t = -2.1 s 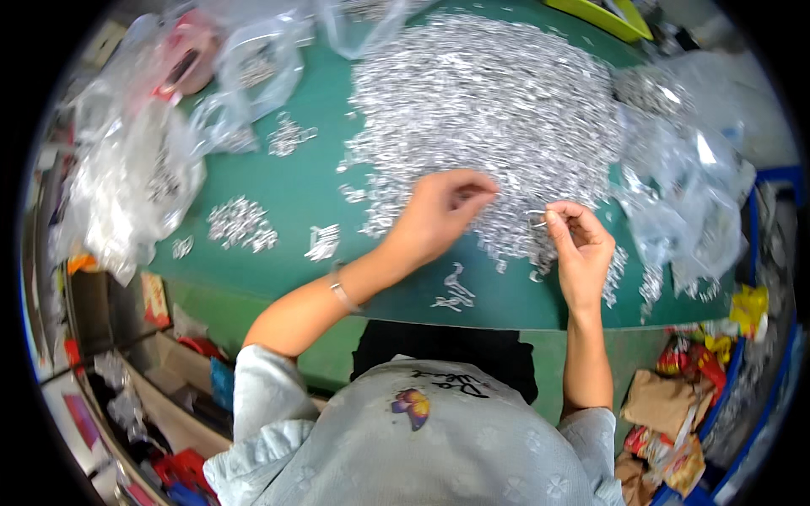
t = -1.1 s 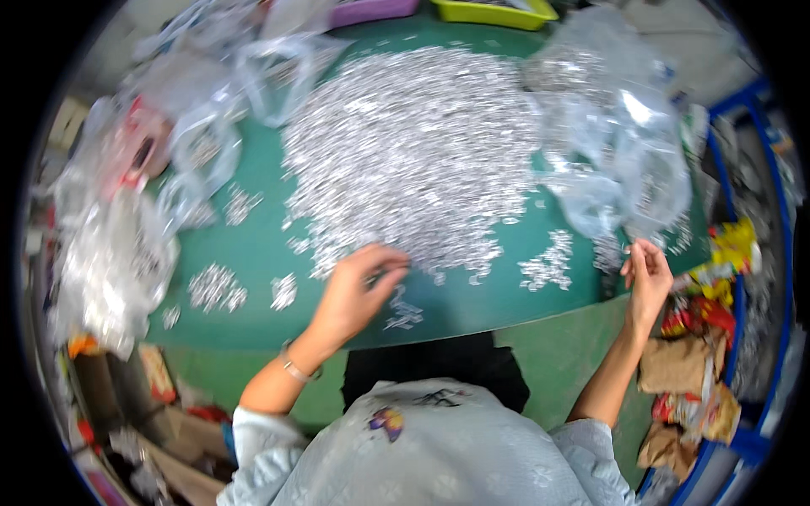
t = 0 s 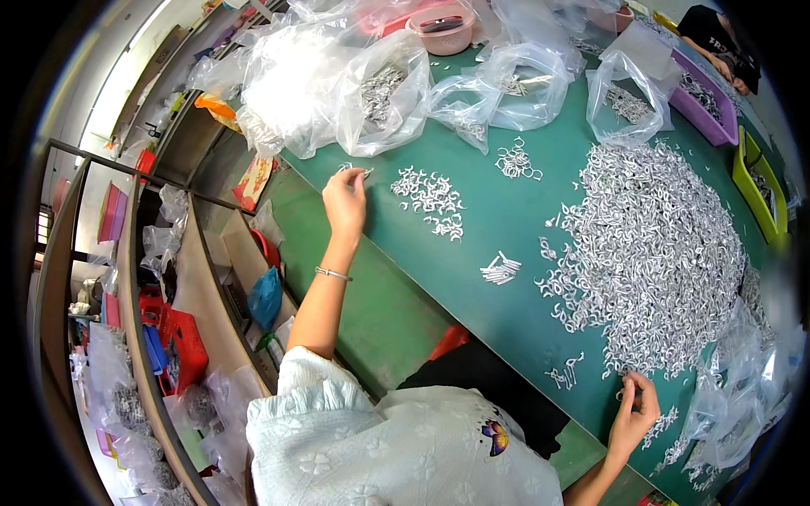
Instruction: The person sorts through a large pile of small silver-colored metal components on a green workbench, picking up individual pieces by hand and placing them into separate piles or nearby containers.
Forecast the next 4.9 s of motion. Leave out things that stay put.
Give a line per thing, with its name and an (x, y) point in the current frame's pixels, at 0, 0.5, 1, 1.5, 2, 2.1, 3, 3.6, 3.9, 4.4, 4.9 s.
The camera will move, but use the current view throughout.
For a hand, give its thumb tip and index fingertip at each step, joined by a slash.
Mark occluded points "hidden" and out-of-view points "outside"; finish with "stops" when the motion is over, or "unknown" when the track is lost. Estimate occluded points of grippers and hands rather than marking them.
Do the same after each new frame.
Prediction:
straight silver metal pin: hidden hidden hidden hidden hidden (658, 345) (577, 368) (598, 367) (607, 362) (515, 278) hidden
straight silver metal pin: hidden hidden hidden hidden hidden hidden hidden hidden (575, 363) (491, 279) hidden
left hand: (362, 174)/(359, 170) (435, 195)/(437, 177) (590, 307)/(622, 302) (588, 322)/(601, 320) (595, 304)/(605, 303) (597, 304)/(606, 301) (583, 311)/(597, 307) (561, 368)/(572, 362) (563, 370)/(569, 365) (485, 287)/(490, 278) (548, 345)/(578, 315)
right hand: (630, 381)/(630, 375) (654, 355)/(674, 336) (595, 373)/(612, 343) (647, 349)/(655, 346) (651, 336)/(654, 337) (654, 346)/(657, 344) (582, 375)/(588, 365) (600, 372)/(607, 371) (607, 369)/(613, 358) (529, 301)/(530, 285) (595, 371)/(600, 369)

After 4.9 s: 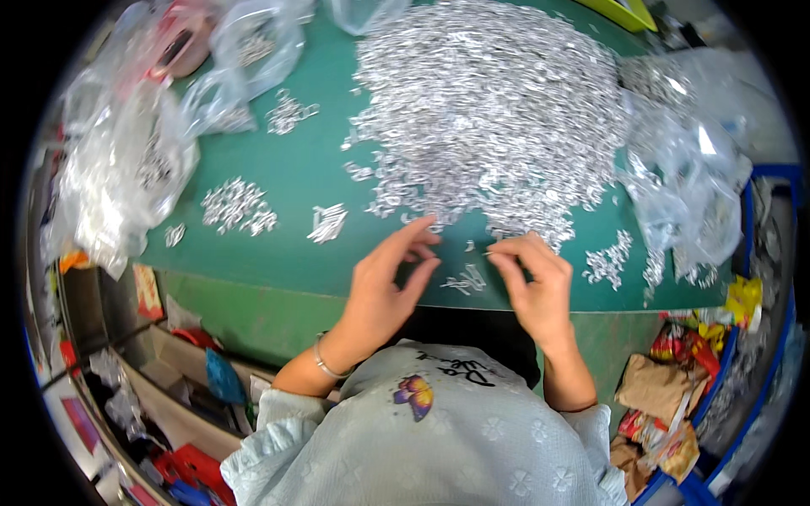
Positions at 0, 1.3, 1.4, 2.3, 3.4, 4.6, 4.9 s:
left hand: (428, 263)/(432, 216) (464, 220)/(485, 206) (451, 206)/(468, 192) (458, 232)/(480, 217) (488, 245)/(509, 232) (474, 195)/(496, 184) (478, 217)/(507, 197)
right hand: (498, 256)/(501, 252) (533, 220)/(541, 202) (551, 205)/(556, 192) (547, 222)/(551, 208) (533, 243)/(552, 205) (553, 259)/(559, 232) (546, 280)/(556, 247)

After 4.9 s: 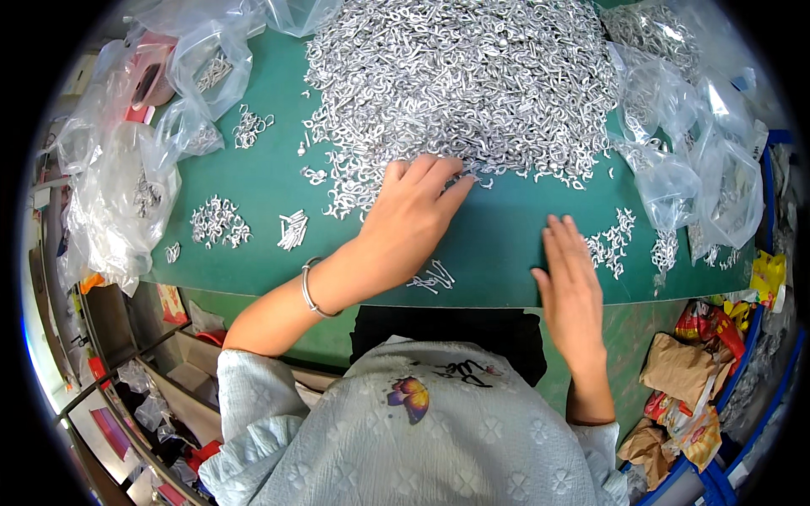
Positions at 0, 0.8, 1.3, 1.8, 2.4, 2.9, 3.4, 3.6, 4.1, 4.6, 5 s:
left hand: (444, 206)/(473, 180) (480, 208)/(516, 181) (475, 218)/(502, 190) (470, 233)/(499, 208) (482, 215)/(515, 188) (455, 202)/(487, 172) (454, 233)/(484, 211) (437, 216)/(462, 196) (454, 221)/(469, 203) (462, 246)/(469, 230) (470, 228)/(490, 203)
right hand: (534, 268)/(543, 231) (528, 234)/(533, 196) (539, 232)/(545, 202) (538, 260)/(545, 224) (521, 280)/(535, 241) (508, 233)/(518, 188) (527, 250)/(529, 213) (509, 245)/(506, 221) (549, 191)/(547, 174) (535, 245)/(536, 233) (534, 242)/(538, 216)

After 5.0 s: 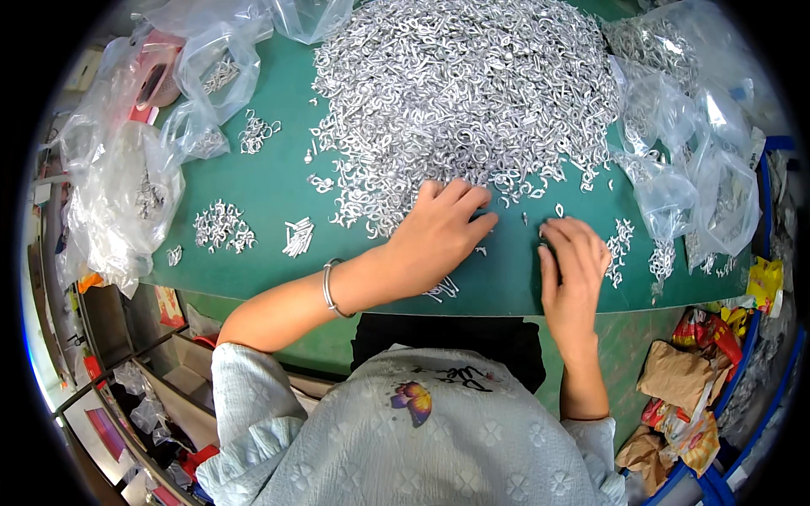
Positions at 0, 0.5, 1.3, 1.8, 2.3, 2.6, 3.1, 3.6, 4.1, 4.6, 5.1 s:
left hand: (474, 237)/(494, 213) (462, 231)/(495, 204) (487, 224)/(508, 209) (461, 217)/(479, 203) (451, 229)/(465, 214) (442, 235)/(464, 214) (465, 247)/(476, 230) (462, 242)/(476, 223) (456, 243)/(476, 227) (456, 242)/(485, 219) (452, 254)/(477, 232)
right hand: (536, 251)/(540, 226) (511, 254)/(516, 217) (535, 244)/(537, 217) (519, 240)/(521, 221) (506, 241)/(506, 230) (501, 249)/(502, 232) (558, 244)/(563, 224) (548, 267)/(554, 237) (518, 258)/(527, 228) (505, 226)/(505, 216) (489, 290)/(488, 254)

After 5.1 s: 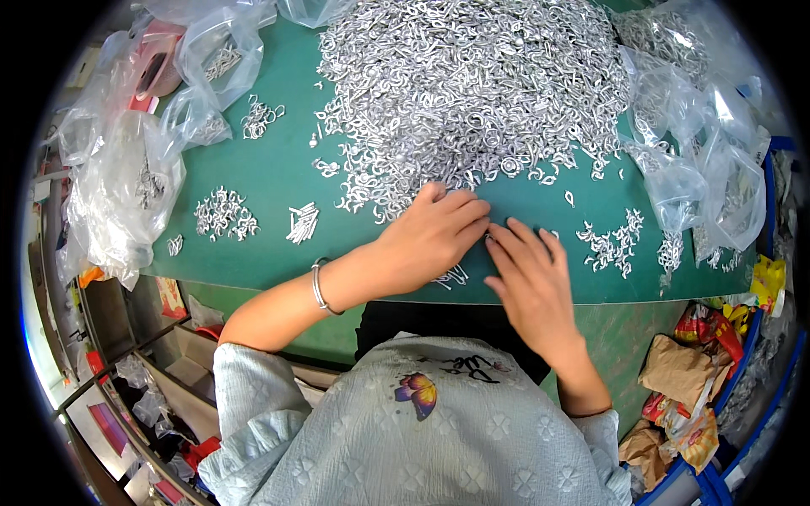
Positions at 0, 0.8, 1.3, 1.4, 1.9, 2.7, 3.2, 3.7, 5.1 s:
leaf-shaped silver metal loop: hidden hidden hidden hidden hidden (510, 215) (492, 215) stops
left hand: (460, 242)/(486, 219) (444, 255)/(474, 228) (441, 245)/(465, 223) (427, 228)/(443, 200) (437, 238)/(450, 217) (443, 235)/(457, 220) (449, 249)/(462, 226) (455, 250)/(472, 228) (459, 233)/(487, 212)
right hand: (496, 278)/(496, 242) (553, 271)/(579, 232) (509, 252)/(508, 205) (490, 226)/(486, 180) (498, 269)/(489, 226) (518, 228)/(517, 208) (515, 257)/(513, 238) (502, 255)/(496, 240) (569, 248)/(571, 234)

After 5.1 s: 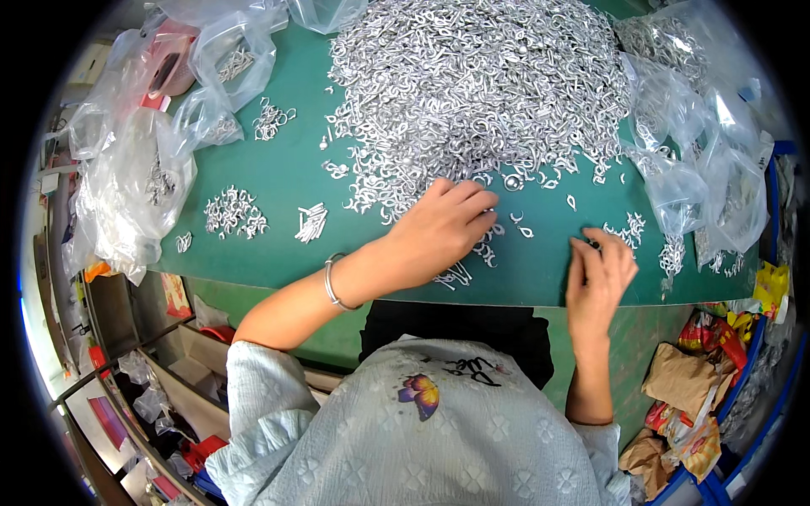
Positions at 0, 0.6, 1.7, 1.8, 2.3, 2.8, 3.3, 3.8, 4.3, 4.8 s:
left hand: (465, 234)/(492, 215) (461, 249)/(475, 234) (483, 244)/(504, 215) (480, 230)/(512, 202) (477, 249)/(516, 219) (487, 281)/(513, 255) (489, 276)/(508, 254) (485, 262)/(501, 238) (484, 255)/(504, 229) (477, 277)/(505, 255)
right hand: (572, 252)/(574, 237) (531, 220)/(531, 205) (535, 222)/(540, 206) (527, 221)/(530, 206) (556, 228)/(568, 199) (559, 190)/(563, 175) (533, 218)/(535, 203) (536, 220)/(536, 203) (521, 243)/(522, 227) (535, 188)/(542, 169)

